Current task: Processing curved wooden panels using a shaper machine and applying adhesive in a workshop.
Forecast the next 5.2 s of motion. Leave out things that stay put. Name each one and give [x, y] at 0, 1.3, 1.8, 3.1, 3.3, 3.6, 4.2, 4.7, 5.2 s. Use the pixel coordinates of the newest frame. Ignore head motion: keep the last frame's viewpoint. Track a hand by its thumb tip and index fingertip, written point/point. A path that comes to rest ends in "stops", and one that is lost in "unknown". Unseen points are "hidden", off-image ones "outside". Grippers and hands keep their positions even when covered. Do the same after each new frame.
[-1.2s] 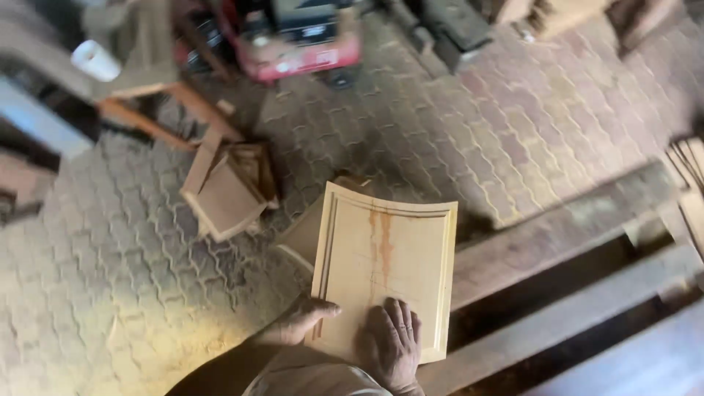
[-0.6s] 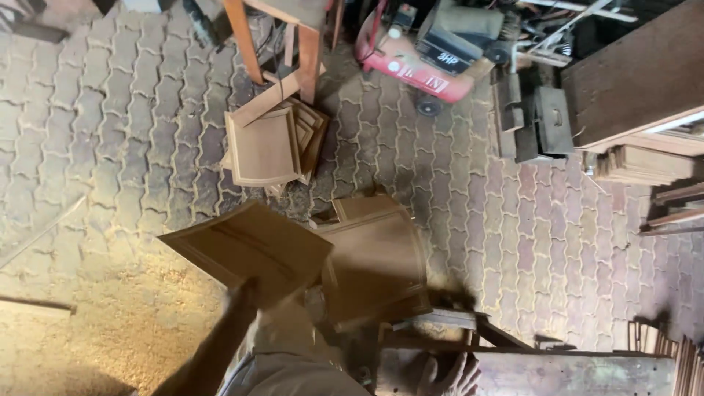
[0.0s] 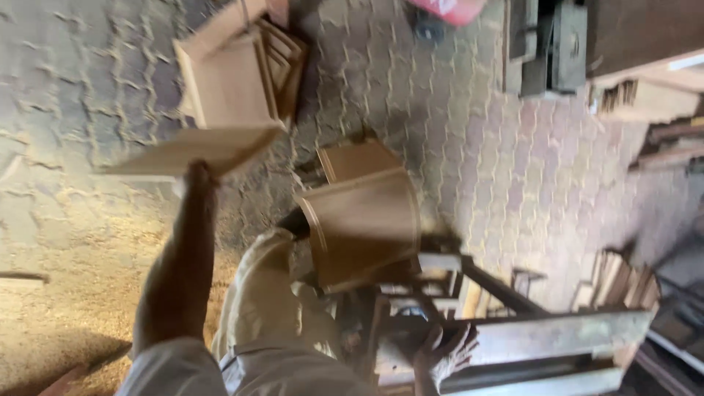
pale curved wooden panel with reddish streak: [196, 154] [222, 68] stops
pair of stacked brown curved wooden panels: [363, 229] [371, 189] [368, 175] [334, 159] [319, 159] [335, 149] [293, 176] [317, 193] [323, 198]
left hand: [206, 166]/[209, 171] [307, 164]/[301, 163] [310, 169]/[299, 143] [246, 118]/[237, 127] [239, 108]/[213, 120] [241, 118]/[224, 131] [195, 169]/[177, 191] [239, 194]/[218, 210] [236, 199]/[228, 214]
right hand: [437, 326]/[470, 324] [416, 283]/[446, 278] [422, 272]/[450, 267] [415, 267]/[443, 256] [409, 268]/[437, 255] [385, 254]/[416, 237] [280, 166]/[310, 168] [354, 179]/[363, 193] [354, 176]/[363, 195]

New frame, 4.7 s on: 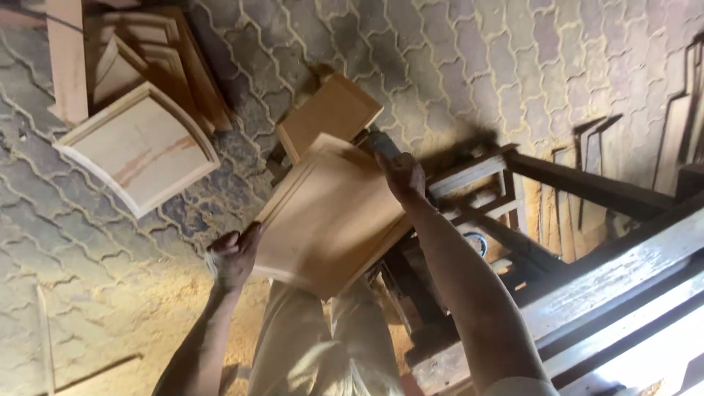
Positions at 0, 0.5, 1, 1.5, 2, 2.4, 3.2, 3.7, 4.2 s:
pair of stacked brown curved wooden panels: [328, 217] [333, 223] [332, 217] [318, 229] [313, 193] [280, 173] [371, 188] [396, 258] [330, 247]
left hand: [257, 224]/[243, 249] [258, 228]/[256, 246] [241, 229]/[230, 259] [231, 225]/[230, 225] [240, 218]/[234, 236] [224, 239]/[220, 236] [345, 294]/[342, 294] [407, 275]/[408, 266] [293, 242]/[272, 229]
right hand: [380, 155]/[396, 165] [377, 154]/[395, 172] [374, 147]/[389, 165] [404, 164]/[408, 167] [376, 218]/[381, 217] [301, 257]/[305, 249] [366, 252]/[370, 240] [397, 303]/[421, 275] [341, 191]/[357, 177]

